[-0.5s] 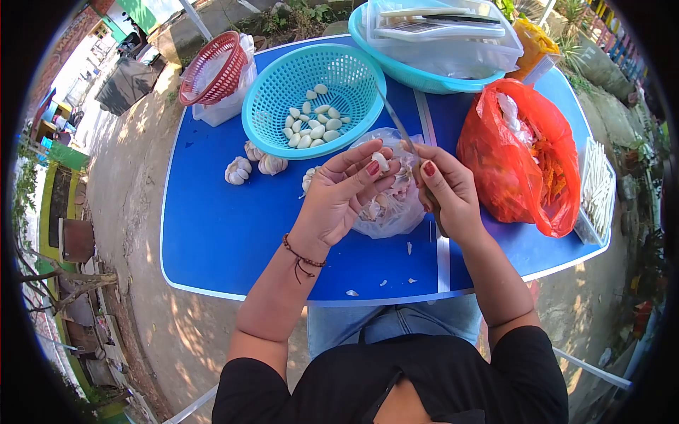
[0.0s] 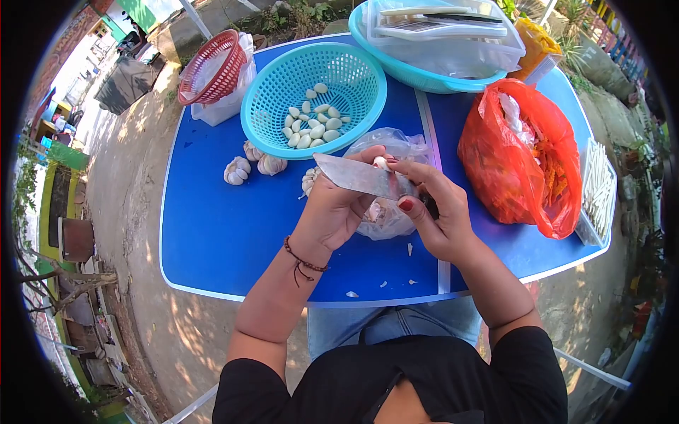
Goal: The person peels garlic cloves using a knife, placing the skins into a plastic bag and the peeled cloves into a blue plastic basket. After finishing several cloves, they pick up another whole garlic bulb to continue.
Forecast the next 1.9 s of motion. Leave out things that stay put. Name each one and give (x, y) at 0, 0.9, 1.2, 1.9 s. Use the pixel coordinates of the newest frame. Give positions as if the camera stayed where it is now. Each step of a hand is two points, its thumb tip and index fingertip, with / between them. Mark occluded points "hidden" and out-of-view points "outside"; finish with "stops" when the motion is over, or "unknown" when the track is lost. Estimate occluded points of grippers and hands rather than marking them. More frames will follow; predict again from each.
kitchen knife: (377, 181) (394, 156) (378, 182) (394, 150)
white garlic clove: (381, 163) (383, 163) (380, 165) (393, 174)
left hand: (369, 177)/(376, 149) (371, 173)/(377, 147) (372, 179)/(377, 152) (381, 182)/(391, 158)
right hand: (397, 201)/(397, 164) (416, 182)/(406, 159) (401, 201)/(398, 164) (415, 178)/(405, 155)

